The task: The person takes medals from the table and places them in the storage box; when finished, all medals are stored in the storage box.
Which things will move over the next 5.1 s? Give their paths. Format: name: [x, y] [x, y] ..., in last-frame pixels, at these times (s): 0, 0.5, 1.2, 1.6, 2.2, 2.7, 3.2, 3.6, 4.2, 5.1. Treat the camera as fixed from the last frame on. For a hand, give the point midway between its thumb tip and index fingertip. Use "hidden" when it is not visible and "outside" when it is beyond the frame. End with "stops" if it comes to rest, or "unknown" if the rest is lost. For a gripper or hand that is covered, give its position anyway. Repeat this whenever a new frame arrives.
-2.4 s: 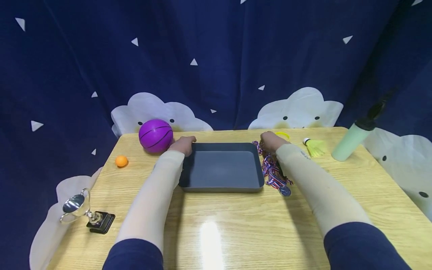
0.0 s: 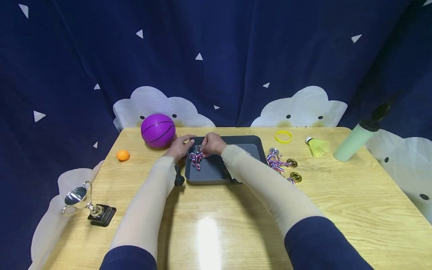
silver medal with striped ribbon: [273, 155] [273, 155] [273, 155] [273, 155] [272, 153] [271, 140] [254, 120] [218, 151] [211, 161] [212, 163]
right hand: [204, 151] [204, 152] [246, 131] [276, 149] [275, 152] [275, 129] [259, 106] [225, 136] [216, 150] [276, 146]

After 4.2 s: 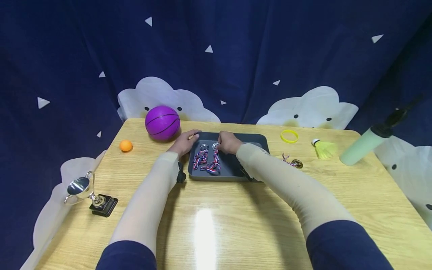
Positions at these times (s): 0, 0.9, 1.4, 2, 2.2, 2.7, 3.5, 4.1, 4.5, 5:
bronze medal with striped ribbon: [293, 163] [293, 163] [291, 163] [294, 154] [295, 147] [304, 134] [229, 158] stops
right hand: [220, 147] [283, 146] [299, 163] [303, 143] [306, 132] [305, 115] [231, 142] [231, 149] [248, 136] [295, 159]

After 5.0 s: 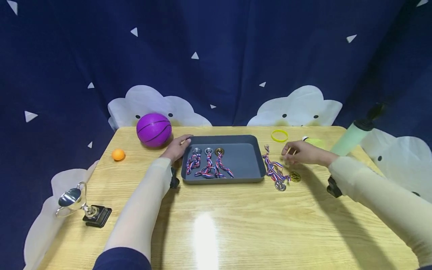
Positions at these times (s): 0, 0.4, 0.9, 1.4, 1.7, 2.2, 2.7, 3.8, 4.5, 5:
gold medal with striped ribbon: [290, 177] [289, 177] [293, 174] [273, 146] [247, 151] [235, 159] stops
silver medal with striped ribbon: [275, 176] [275, 176] [275, 176] [275, 176] [275, 176] [275, 176] [275, 176] [269, 173] [270, 173] [282, 153]
right hand: [285, 157] [296, 175] [301, 168] [275, 132] [248, 138] [234, 149] [236, 150] [278, 182] [282, 185] [297, 150]

